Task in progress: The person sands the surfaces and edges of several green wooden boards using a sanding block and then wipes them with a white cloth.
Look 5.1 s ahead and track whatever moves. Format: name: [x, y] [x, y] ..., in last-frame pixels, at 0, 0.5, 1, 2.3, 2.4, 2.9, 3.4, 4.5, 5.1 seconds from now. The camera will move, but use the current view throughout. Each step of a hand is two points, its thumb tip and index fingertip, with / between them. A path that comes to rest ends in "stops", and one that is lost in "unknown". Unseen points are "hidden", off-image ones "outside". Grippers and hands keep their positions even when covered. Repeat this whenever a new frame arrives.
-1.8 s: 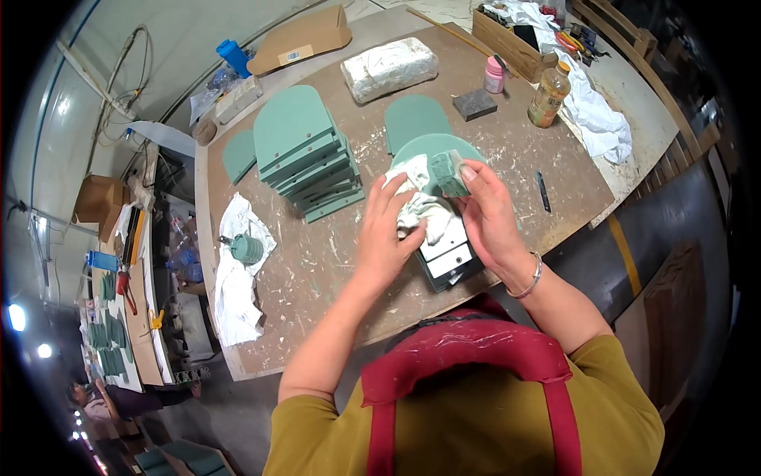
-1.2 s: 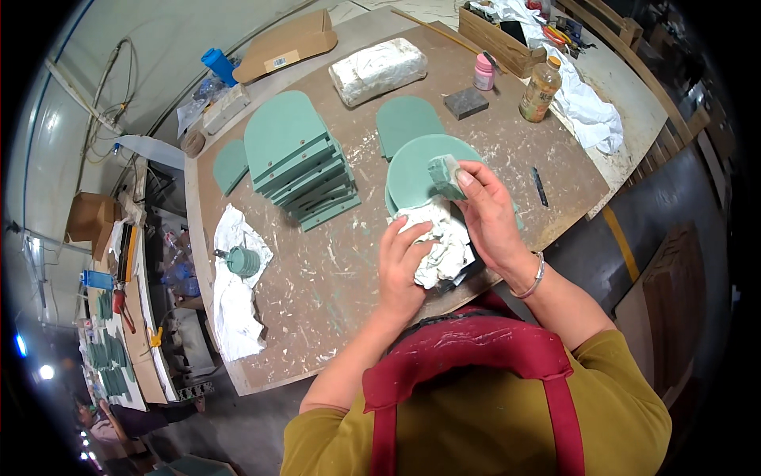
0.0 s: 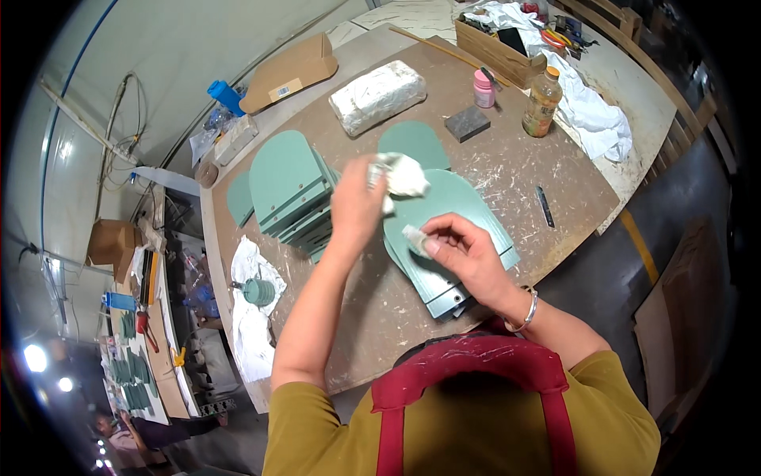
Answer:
crumpled white cloth: [400, 177] [396, 149] [410, 213] [469, 177] [473, 189] [492, 236] [481, 157] [447, 224] [446, 228]
green sanding block: [419, 240] [409, 255] [409, 258] [408, 257] [403, 260] [402, 264] [401, 260] [453, 289] [523, 243]
green arched wooden board: [448, 220] [449, 213] [457, 215] [456, 212] [461, 220] [460, 229] [458, 218] [452, 238] [451, 238]
left hand: [381, 173]/[374, 159] [383, 146]/[376, 143] [408, 211]/[408, 200] [464, 179]/[469, 172] [466, 187]/[469, 178] [489, 231]/[504, 219] [468, 148]/[481, 138] [438, 221]/[438, 217] [435, 223]/[436, 218]
right hand: [425, 246]/[421, 234] [415, 264]/[414, 246] [412, 270]/[414, 250] [414, 268]/[413, 250] [409, 272]/[408, 252] [405, 274]/[405, 255] [406, 271]/[409, 254] [458, 302]/[457, 280] [521, 255]/[528, 237]

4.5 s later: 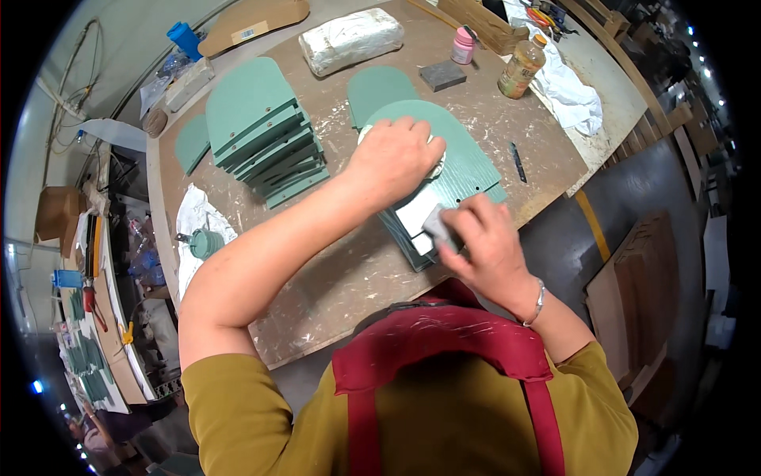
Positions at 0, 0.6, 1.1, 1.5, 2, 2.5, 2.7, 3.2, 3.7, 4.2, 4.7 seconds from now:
crumpled white cloth: [430, 161] [431, 163] [433, 165] [434, 164] [487, 177] [468, 223] [427, 216] [387, 157] [337, 148] [338, 222] [334, 231]
green sanding block: [441, 227] [511, 186] [519, 184] [539, 160] [362, 100] [368, 116] [363, 120] [467, 211] [456, 224] [503, 129] [481, 128]
green arched wooden board: [438, 174] [436, 175] [439, 176] [437, 175] [402, 179] [424, 174] [422, 175] [441, 152] [427, 159] [425, 168] [424, 170]
left hand: [421, 157]/[421, 152] [418, 159]/[419, 153] [418, 159]/[419, 153] [416, 159]/[416, 154] [471, 196]/[474, 162] [457, 260]/[472, 235] [420, 254]/[424, 227] [371, 165]/[356, 150] [333, 161]/[322, 150] [317, 216]/[301, 207] [400, 228]/[395, 243]
right hand: [445, 243]/[447, 217] [507, 199]/[516, 180] [516, 197]/[524, 178] [538, 169]/[546, 154] [362, 84]/[362, 95] [368, 100]/[362, 115] [363, 106]/[357, 121] [480, 210]/[447, 208] [466, 222]/[443, 222] [520, 115]/[494, 117] [497, 113]/[470, 115]

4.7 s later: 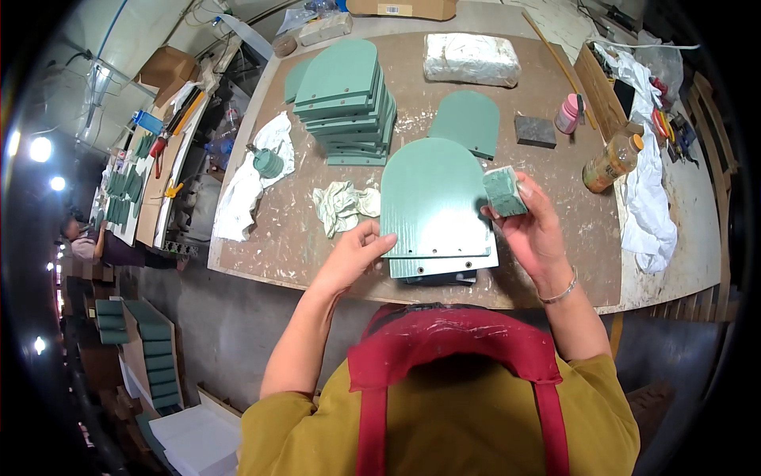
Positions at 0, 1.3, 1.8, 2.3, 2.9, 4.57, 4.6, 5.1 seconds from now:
crumpled white cloth: [345, 206] [389, 172] [429, 140] [460, 159] [468, 151] [350, 219] stops
green sanding block: [504, 192] [403, 261] [401, 269] [401, 264] [399, 269] [562, 190] [562, 191] [556, 178]
green arched wooden board: [434, 200] [442, 197] [433, 199] [438, 205] [440, 207] [488, 215] [487, 214] [480, 216]
left hand: [395, 235]/[388, 245] [387, 168]/[379, 161] [422, 147]/[419, 138] [446, 170]/[440, 160] [456, 157]/[452, 148] [466, 275]/[470, 274] [471, 278]/[474, 281] [417, 197]/[412, 182]
right hand: [526, 186]/[503, 175] [412, 269]/[401, 249] [406, 280]/[400, 258] [407, 276]/[401, 253] [404, 282]/[399, 259] [583, 190]/[560, 175] [582, 187]/[560, 173] [573, 184]/[558, 175]

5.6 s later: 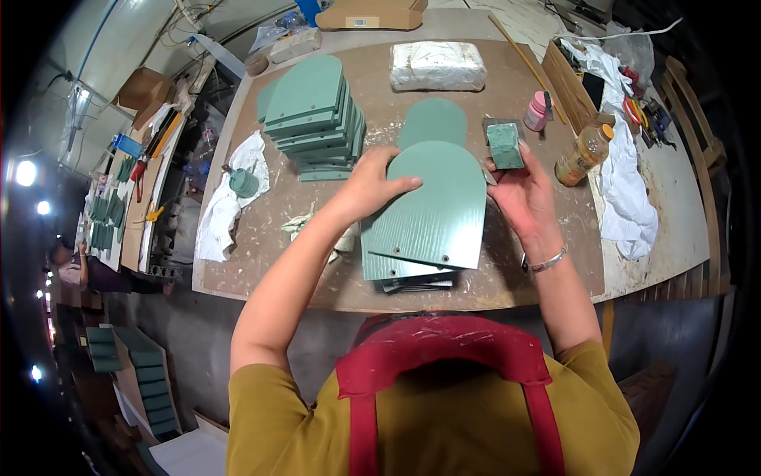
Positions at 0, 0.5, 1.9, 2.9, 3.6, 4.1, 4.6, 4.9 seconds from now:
green sanding block: [504, 145] [567, 167] [366, 222] [358, 218] [352, 212] [355, 164] [358, 192] [383, 148]
green arched wooden board: [430, 205] [437, 94] [307, 90] stops
green arched wooden board: [395, 267] [395, 267] [392, 242] [400, 231] [405, 227] [408, 213] [416, 221] [419, 211]
left hand: [411, 182]/[401, 155] [417, 60]/[408, 53] [449, 270]/[467, 243] [453, 272]/[471, 241] [449, 274]/[471, 242] [445, 258]/[435, 218] [440, 258]/[424, 218] [426, 250]/[416, 206]
right hand: [523, 147]/[505, 139] [583, 172]/[569, 163] [380, 221]/[362, 209] [364, 206]/[353, 211] [369, 206]/[358, 207] [369, 165]/[357, 162] [366, 195]/[363, 185] [392, 155]/[391, 145]

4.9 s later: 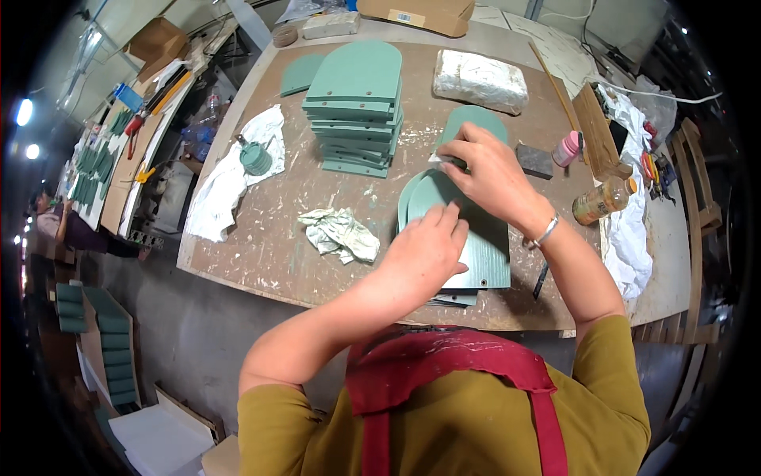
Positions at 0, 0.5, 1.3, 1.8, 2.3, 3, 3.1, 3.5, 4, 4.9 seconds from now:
crumpled white cloth: [340, 234] [340, 234] [340, 234] [340, 234] [340, 234] [340, 234] [340, 234] [349, 227] [466, 239] [493, 218]
green sanding block: [439, 157] [440, 170] [484, 174] [521, 258] [515, 233] [537, 291] [564, 288] [512, 283] [434, 291] [450, 303]
green arched wooden board: [464, 228] [464, 236] [472, 239] [474, 236] [458, 235] [454, 235] [450, 231] [450, 231] [462, 254] [453, 245]
left hand: [464, 269]/[460, 223] [472, 272]/[467, 226] [469, 279]/[469, 231] [469, 276]/[469, 226] [462, 273]/[464, 224] [442, 232]/[448, 201] [389, 192]/[393, 172] [349, 217]/[349, 203] [474, 232]/[478, 216] [501, 209]/[506, 190]
right hand: [448, 167]/[447, 155] [443, 178]/[448, 168] [484, 177]/[494, 171] [519, 260]/[529, 258] [517, 239]/[527, 233] [539, 305]/[548, 283] [571, 301]/[571, 279] [508, 299]/[521, 275] [429, 311]/[431, 290] [442, 313]/[453, 294]

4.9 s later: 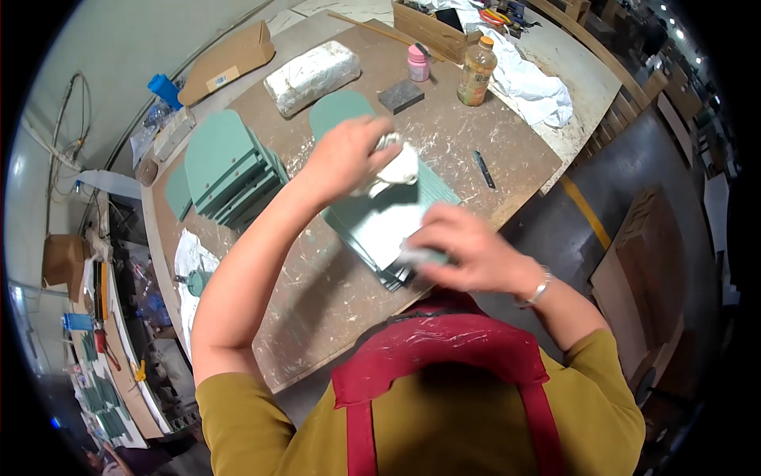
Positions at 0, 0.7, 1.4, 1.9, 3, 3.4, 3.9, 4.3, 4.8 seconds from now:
crumpled white cloth: [395, 164] [408, 171] [391, 146] [393, 146] [390, 127] [372, 126] [332, 159] [335, 191] [409, 198]
green sanding block: [421, 253] [367, 246] [362, 241] [362, 240] [361, 240] [359, 240] [350, 242] [450, 100] [339, 148]
green arched wooden board: [390, 212] [386, 205] [388, 199] [384, 198] [382, 194] [380, 191] [376, 192] [388, 196] [374, 206]
left hand: [396, 153]/[388, 136] [405, 162]/[409, 144] [401, 163]/[392, 142] [402, 171]/[394, 146] [399, 139]/[392, 124] [362, 129]/[364, 113] [320, 159]/[324, 139] [323, 193]/[321, 169] [451, 227]/[460, 202]
right hand: [422, 267]/[416, 246] [372, 256]/[361, 242] [365, 249]/[358, 233] [364, 251]/[355, 233] [365, 249]/[358, 232] [360, 250]/[353, 231] [349, 251]/[346, 234] [468, 92]/[448, 90] [340, 137]/[336, 146]

